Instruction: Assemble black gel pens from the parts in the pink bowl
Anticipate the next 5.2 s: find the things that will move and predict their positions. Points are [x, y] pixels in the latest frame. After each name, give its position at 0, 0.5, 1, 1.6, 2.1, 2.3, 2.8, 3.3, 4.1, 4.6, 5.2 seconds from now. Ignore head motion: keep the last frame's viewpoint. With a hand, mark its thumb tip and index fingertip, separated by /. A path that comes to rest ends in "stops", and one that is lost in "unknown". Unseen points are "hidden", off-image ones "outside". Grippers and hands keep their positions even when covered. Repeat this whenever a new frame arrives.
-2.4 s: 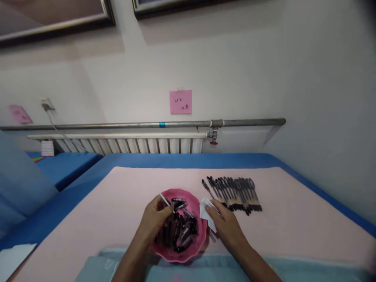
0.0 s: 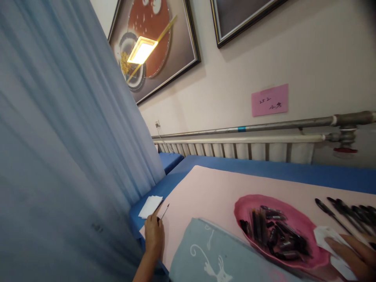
pink bowl: [280, 230] [280, 230] [280, 230] [280, 230] [280, 230] [280, 230] [269, 228] [267, 226] [278, 225] [275, 233] [258, 230]
white tissue: hidden hidden [327, 245] [312, 232] [335, 278] outside stops
thin pen refill: [164, 213] [156, 212] [163, 210] stops
black gel pen: [328, 249] [328, 249] [328, 249] [328, 249] [328, 249] [328, 249] [328, 249] [328, 249] [328, 249] [323, 241] [317, 232]
left hand: [157, 220]/[159, 218] [151, 218]/[152, 216] [193, 202]/[194, 200] [241, 192]/[243, 193] [244, 209]/[240, 211] [245, 216]/[242, 216] [244, 205]/[241, 206] [233, 200]/[235, 201] [240, 205]/[242, 204] [239, 207]/[241, 209] [230, 206]/[228, 210]

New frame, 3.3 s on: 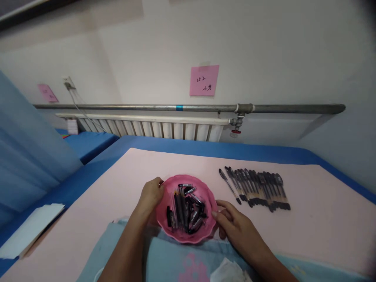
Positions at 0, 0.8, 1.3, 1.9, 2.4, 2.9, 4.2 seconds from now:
pink bowl: [186, 209] [195, 204] [192, 213] [179, 211] [184, 211] stops
black gel pen: [225, 225] [225, 225] [224, 216] [223, 206] [227, 206] [212, 211] [231, 204]
left hand: [162, 185]/[164, 184] [167, 190]/[170, 186] [166, 191]/[168, 193] [157, 193]/[155, 198] [199, 193]/[202, 192] [201, 187]/[197, 193] unknown
right hand: [214, 209]/[210, 202] [222, 199]/[220, 190] [222, 197]/[217, 187] [224, 217]/[217, 208] [222, 213]/[213, 205] [210, 223]/[208, 213] [225, 209]/[228, 208]

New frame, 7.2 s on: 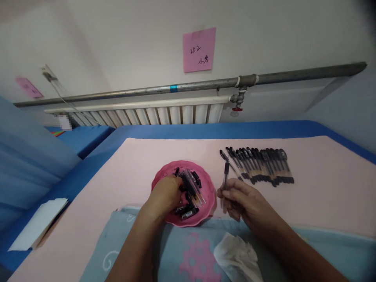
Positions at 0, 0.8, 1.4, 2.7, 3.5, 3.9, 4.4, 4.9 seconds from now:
black gel pen: [224, 183] [226, 181] [246, 183] [242, 184] [239, 185] [239, 182] [235, 183] [241, 181]
left hand: [177, 191]/[183, 191] [188, 192]/[191, 193] [221, 200]/[215, 196] [223, 193]/[215, 194] [222, 190]/[217, 201] [224, 191]/[218, 203] [217, 197]/[216, 204] [217, 195]/[217, 202]
right hand: [222, 191]/[227, 195] [223, 190]/[228, 192] [235, 186]/[236, 185] [233, 184]/[232, 190] [231, 183]/[231, 190] [231, 182]/[233, 188] [229, 182]/[233, 190] [234, 180]/[237, 187]

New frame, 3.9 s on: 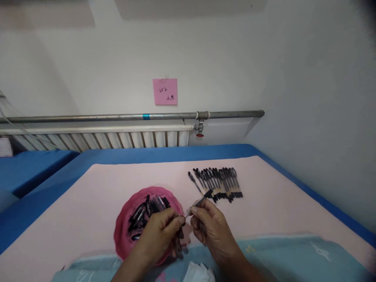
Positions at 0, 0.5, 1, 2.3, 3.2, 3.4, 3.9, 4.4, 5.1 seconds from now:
black gel pen: [197, 204] [196, 205] [200, 203] [194, 207] [176, 222] [174, 225] [177, 228] [177, 226] [174, 226]
black pen end plug: [183, 219] [182, 220] [186, 217] [194, 230] hidden hidden [195, 241] [195, 239] hidden
clear and black pen cap: hidden hidden hidden hidden [147, 202] [150, 205] [154, 207] stops
left hand: [186, 216]/[182, 230] [182, 222]/[182, 230] [182, 220]/[182, 228] [133, 223]/[140, 225] [147, 203]/[147, 202] [150, 204]/[151, 203] [156, 210]/[155, 206] [157, 204]/[154, 200] [158, 208]/[158, 199]
right hand: [191, 205]/[194, 211] [190, 205]/[194, 213] [194, 203]/[197, 209] [190, 206]/[191, 215] [180, 231]/[170, 224] [179, 235]/[169, 223] [177, 234]/[172, 225] [177, 231]/[174, 233] [178, 224]/[178, 240]

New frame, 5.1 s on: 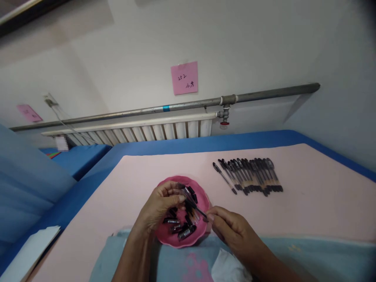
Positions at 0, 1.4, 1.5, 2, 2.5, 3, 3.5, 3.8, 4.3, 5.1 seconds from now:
black gel pen: [203, 215] [206, 206] [207, 205] [206, 207] [208, 206] [212, 205] [211, 201] [209, 209] [208, 208] [205, 206]
black pen end plug: hidden [224, 223] [227, 222] [223, 224] [228, 222] [234, 240] [226, 226] [226, 236] [226, 234] hidden
clear and black pen cap: [184, 193] [188, 190] [189, 191] [189, 190] [190, 191] [173, 184] [158, 189] hidden hidden [178, 188]
left hand: [187, 196]/[185, 188] [190, 186]/[188, 189] [190, 185]/[188, 189] [190, 186]/[188, 190] [190, 187]/[188, 189] [176, 181]/[176, 184] [161, 180]/[160, 187] [166, 195]/[167, 197] [173, 197]/[167, 201] [176, 187]/[177, 186]
right hand: [208, 213]/[208, 228] [207, 214]/[207, 209] [209, 211]/[209, 215] [206, 212]/[204, 212] [208, 211]/[209, 215] [211, 203]/[212, 215] [213, 202]/[212, 213] [212, 213]/[209, 216] [211, 212]/[210, 216] [210, 209]/[204, 214]

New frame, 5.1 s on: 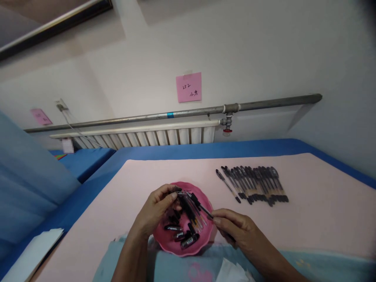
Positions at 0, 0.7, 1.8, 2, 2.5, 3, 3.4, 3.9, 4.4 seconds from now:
black gel pen: [208, 213] [202, 220] [228, 186] stops
clear and black pen cap: [182, 194] [185, 208] [219, 175] stops
left hand: [179, 193]/[181, 191] [182, 204]/[183, 202] [184, 195]/[184, 195] [184, 195]/[182, 195] [166, 192]/[168, 197] [182, 206]/[189, 204] [186, 204]/[183, 200] [184, 210]/[182, 214] [174, 197]/[174, 202]
right hand: [213, 217]/[207, 221] [211, 225]/[207, 231] [240, 189]/[241, 194] [241, 188]/[240, 193] [216, 219]/[213, 225] [215, 221]/[209, 224] [216, 223]/[210, 224] [217, 215]/[214, 221] [200, 214]/[197, 218]

